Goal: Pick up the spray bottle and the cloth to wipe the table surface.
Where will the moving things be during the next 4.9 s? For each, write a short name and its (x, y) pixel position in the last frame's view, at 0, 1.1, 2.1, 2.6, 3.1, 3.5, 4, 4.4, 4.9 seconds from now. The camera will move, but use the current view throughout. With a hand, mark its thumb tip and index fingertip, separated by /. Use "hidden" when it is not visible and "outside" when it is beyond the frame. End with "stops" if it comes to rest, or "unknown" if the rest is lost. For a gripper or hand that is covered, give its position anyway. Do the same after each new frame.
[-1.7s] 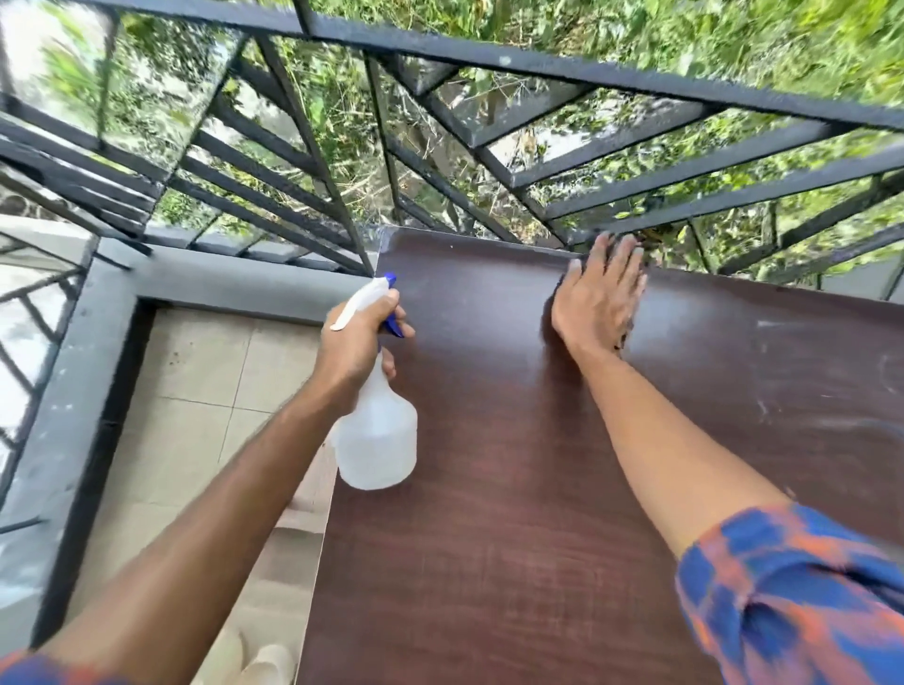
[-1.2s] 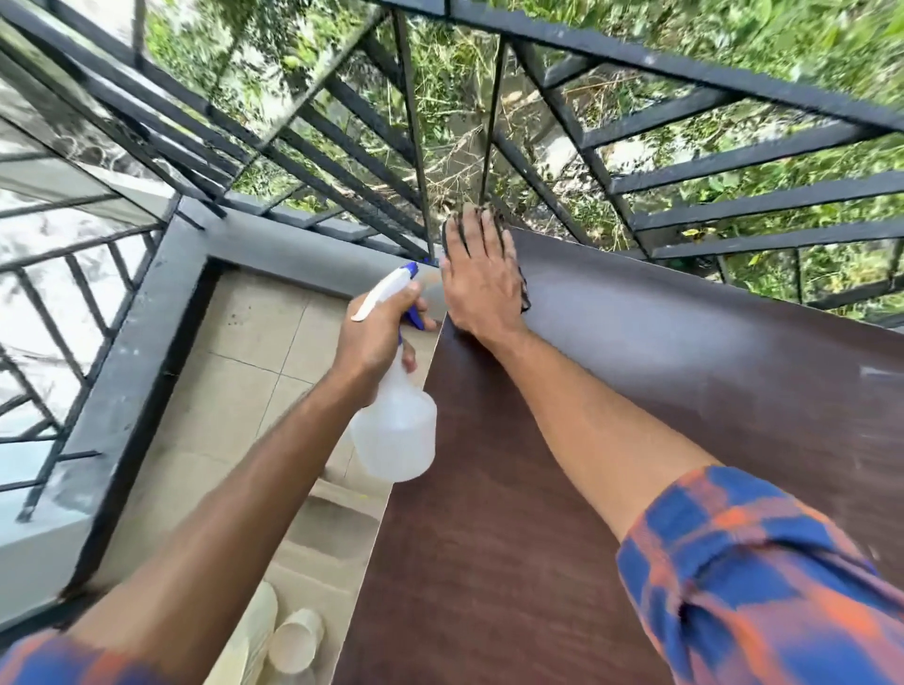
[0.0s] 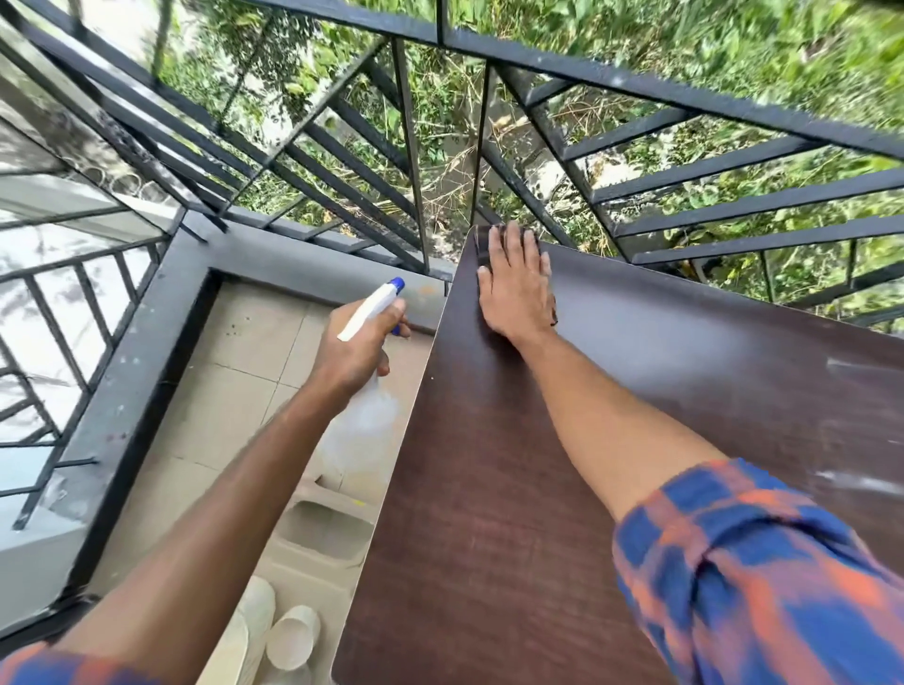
white spray bottle with blue nozzle: (362, 388) (327, 468) outside outside outside outside (536, 678) outside outside
brown checked cloth: (508, 266) (442, 369) (377, 653) (382, 654) (634, 603) (516, 590) outside (656, 550) outside
left hand: (395, 301)/(403, 323) (355, 370)/(362, 394) (297, 682)/(318, 676) outside outside (465, 628)/(466, 641) (585, 570)/(588, 597) (511, 573)/(518, 600) (376, 679)/outside
right hand: (486, 268)/(500, 231) (420, 391)/(421, 347) outside/(351, 670) outside/(325, 669) (620, 639)/(627, 575) (517, 633)/(508, 570) outside/(666, 675) (631, 574)/(644, 521) outside/(436, 673)

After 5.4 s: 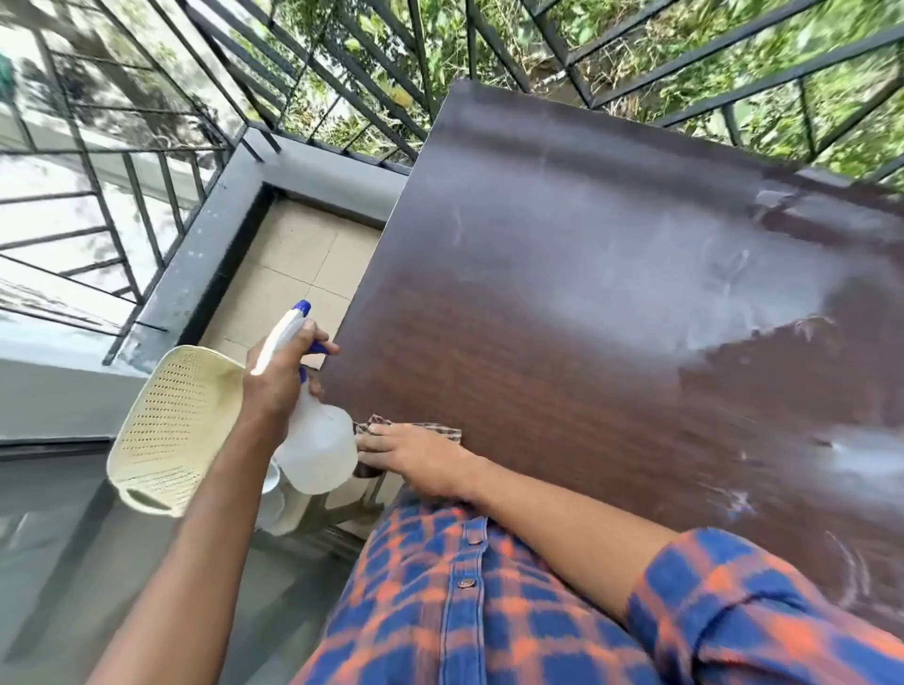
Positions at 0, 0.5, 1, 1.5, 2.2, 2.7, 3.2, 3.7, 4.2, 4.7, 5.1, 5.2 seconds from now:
white spray bottle with blue nozzle: (311, 411) (332, 400) (377, 335) (347, 258) (319, 209) (356, 156) (415, 137) (470, 161) (579, 193) (668, 213) (668, 245) (673, 252)
brown checked cloth: (404, 441) (636, 311) (553, 359) (475, 241) (401, 244) (459, 101) (735, 157) (614, 138) (782, 177) outside (758, 277) (863, 283)
left hand: (310, 320)/(325, 341) (344, 315)/(354, 335) (401, 254)/(410, 273) (370, 183)/(378, 206) (350, 144)/(355, 165) (388, 93)/(391, 114) (458, 67)/(457, 87) (518, 92)/(515, 112) (629, 115)/(623, 144) (724, 138)/(715, 170) (718, 176)/(715, 199) (722, 184)/(723, 206)
right hand: (404, 462)/(373, 452) (637, 336)/(637, 289) (555, 388)/(541, 346) (462, 268)/(459, 223) (394, 266)/(376, 239) (451, 118)/(446, 82) (710, 163)/(755, 145) (599, 154)/(611, 118) (753, 172)/(788, 149) (877, 215)/outside (735, 294)/(749, 260) (830, 290)/(864, 265)

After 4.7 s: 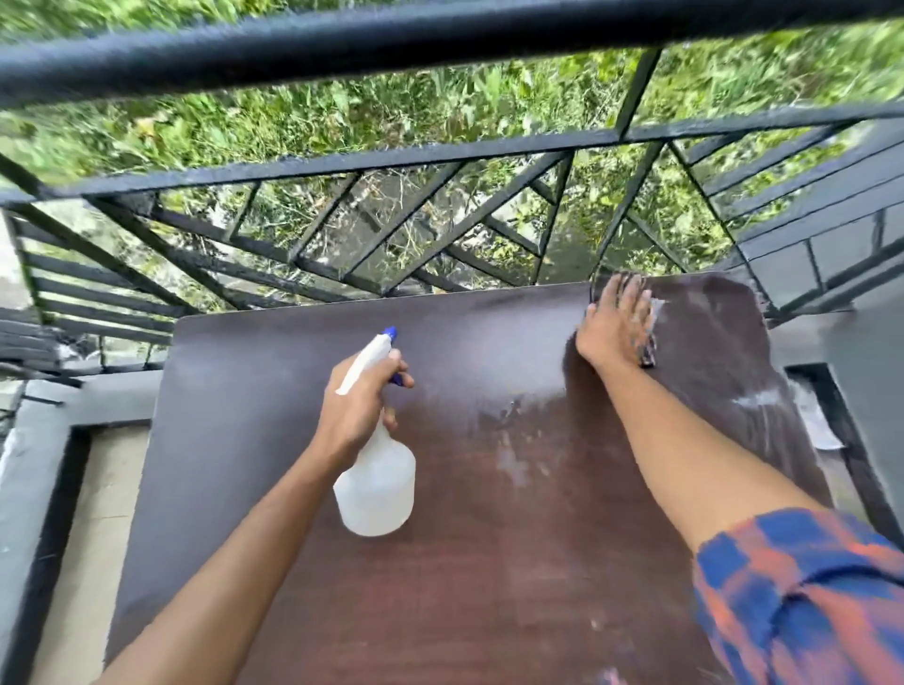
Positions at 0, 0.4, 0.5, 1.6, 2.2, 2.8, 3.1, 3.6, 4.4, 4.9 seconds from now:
white spray bottle with blue nozzle: (374, 446) (399, 466) (406, 471) (404, 642) outside outside outside outside outside outside
brown checked cloth: (621, 311) (525, 414) (615, 381) (576, 576) outside outside outside outside (860, 675) outside
left hand: (395, 351)/(405, 380) (418, 374)/(426, 397) (425, 381)/(435, 402) (436, 530)/(444, 558) outside outside outside outside (693, 657)/(701, 684) (622, 624)/(629, 655)
right hand: (596, 312)/(623, 281) (513, 440)/(512, 399) (593, 398)/(608, 361) (560, 618)/(564, 563) outside outside outside outside/(884, 677) outside/(854, 645) (777, 670)/(754, 639)

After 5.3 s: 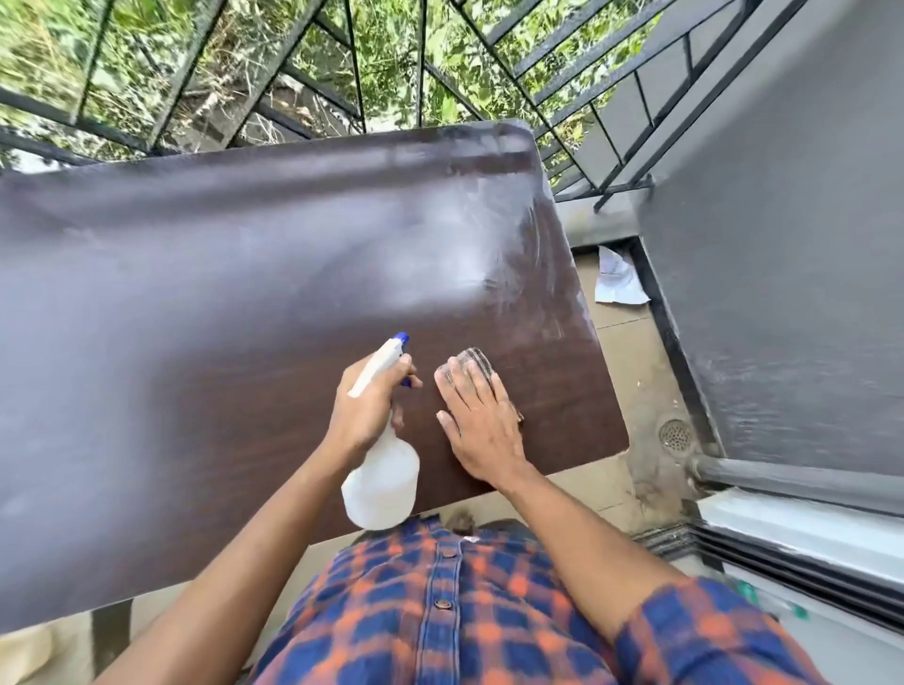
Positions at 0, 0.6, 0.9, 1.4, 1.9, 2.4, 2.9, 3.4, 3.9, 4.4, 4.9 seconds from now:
white spray bottle with blue nozzle: (380, 445) (415, 402) (407, 411) (337, 466) (373, 442) (398, 419) (462, 366) (480, 328) (439, 295) (413, 236) (400, 200)
brown checked cloth: (477, 384) (592, 307) (469, 368) (477, 402) (474, 385) (582, 314) (517, 290) (501, 300) (511, 213) (536, 151) (457, 152)
left hand: (405, 359)/(412, 380) (430, 313)/(434, 339) (422, 326)/(427, 351) (348, 379)/(356, 402) (389, 360)/(397, 380) (407, 337)/(415, 359) (465, 288)/(471, 309) (470, 254)/(477, 275) (431, 222)/(442, 238) (412, 166)/(420, 179) (399, 129)/(410, 143)
right hand: (445, 414)/(444, 372) (602, 318)/(584, 284) (498, 381)/(453, 361) (481, 434)/(447, 407) (488, 406)/(456, 380) (592, 334)/(566, 300) (531, 319)/(495, 287) (502, 328)/(467, 305) (517, 239)/(497, 201) (545, 167)/(531, 134) (450, 174)/(424, 146)

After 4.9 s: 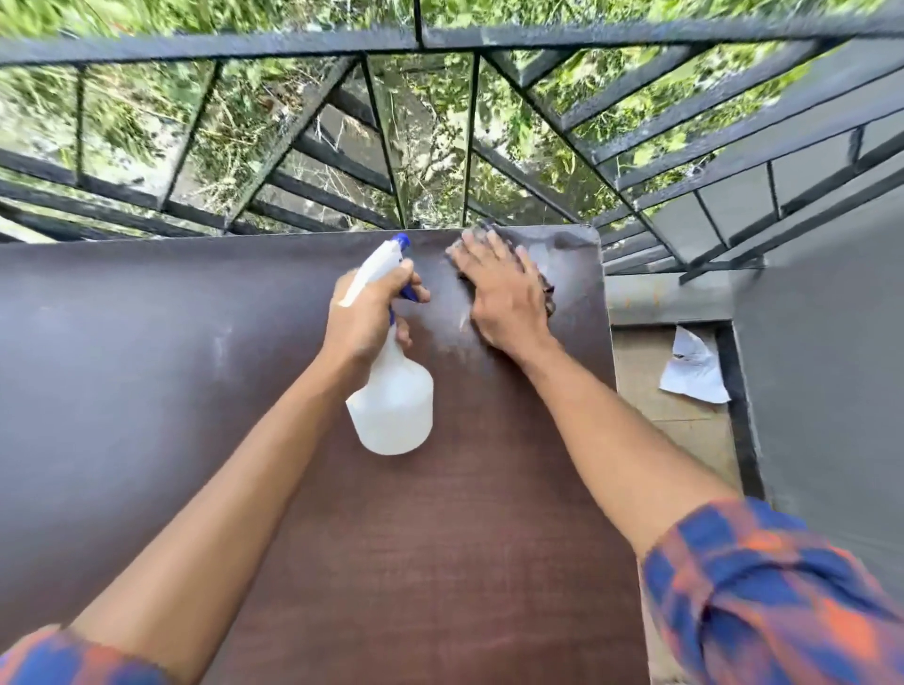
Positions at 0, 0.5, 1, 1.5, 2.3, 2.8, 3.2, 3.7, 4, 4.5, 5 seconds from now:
white spray bottle with blue nozzle: (390, 363) (400, 355) (358, 354) (364, 391) (325, 409) (218, 364) (276, 347) (223, 414) (133, 459) (173, 498) (228, 532)
brown checked cloth: (497, 264) (492, 251) (560, 239) (467, 283) (524, 287) (280, 271) (561, 232) (579, 282) (289, 270) (450, 302) (384, 348)
left hand: (405, 267)/(415, 289) (419, 259)/(430, 279) (361, 252)/(373, 269) (374, 288)/(385, 310) (332, 306)/(345, 323) (185, 267)/(198, 276) (260, 244)/(271, 260) (218, 314)/(228, 329) (105, 356)/(114, 372) (151, 392)/(168, 402) (216, 418)/(234, 431)
right hand: (483, 290)/(456, 251) (493, 279)/(469, 239) (538, 245)/(528, 197) (472, 312)/(446, 269) (539, 316)/(526, 268) (305, 298)/(262, 262) (566, 255)/(561, 214) (549, 314)/(571, 276) (273, 312)/(269, 256) (442, 333)/(445, 294) (370, 389)/(378, 339)

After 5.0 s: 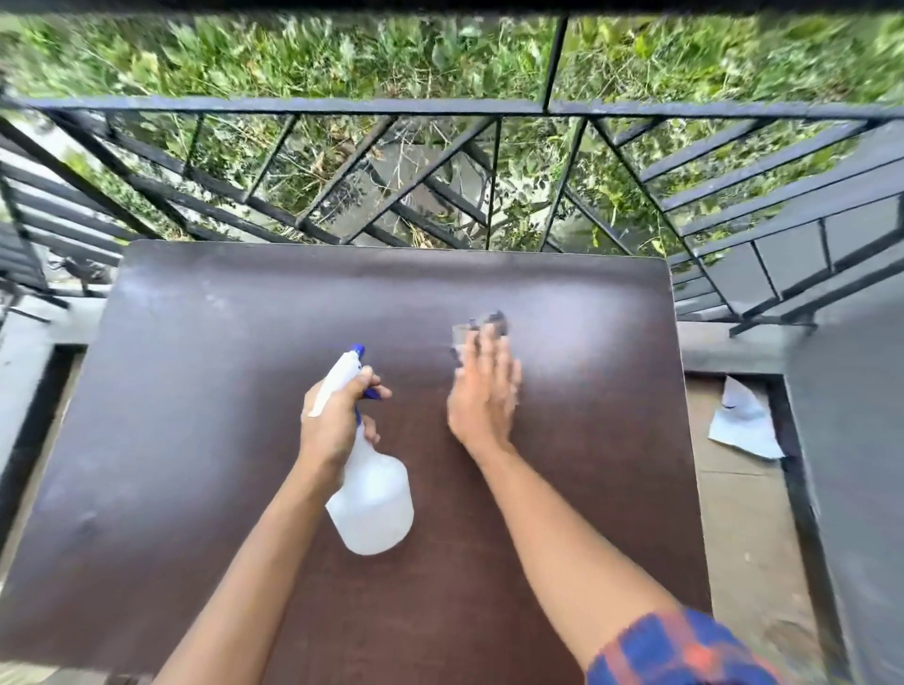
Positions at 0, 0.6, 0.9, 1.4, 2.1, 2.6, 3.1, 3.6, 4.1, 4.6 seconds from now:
white spray bottle with blue nozzle: (366, 465) (409, 572) (382, 647) outside outside outside outside outside outside outside
brown checked cloth: (480, 343) (668, 426) (419, 470) (657, 507) (644, 604) (674, 662) (416, 622) (22, 601) (59, 669) (22, 612)
left hand: (366, 372)/(377, 384) (425, 469)/(433, 485) (396, 532)/(409, 550) (377, 660)/(386, 660) (431, 679)/outside (406, 681)/outside (182, 657)/(192, 673) outside outside outside
right hand: (465, 378)/(475, 336) (640, 456)/(664, 423) (414, 530)/(403, 478) (641, 542)/(647, 498) (640, 655)/(632, 606) outside/(664, 662) (360, 674)/(409, 625) (0, 681)/(17, 605) outside/(63, 681) (61, 646)/(21, 625)

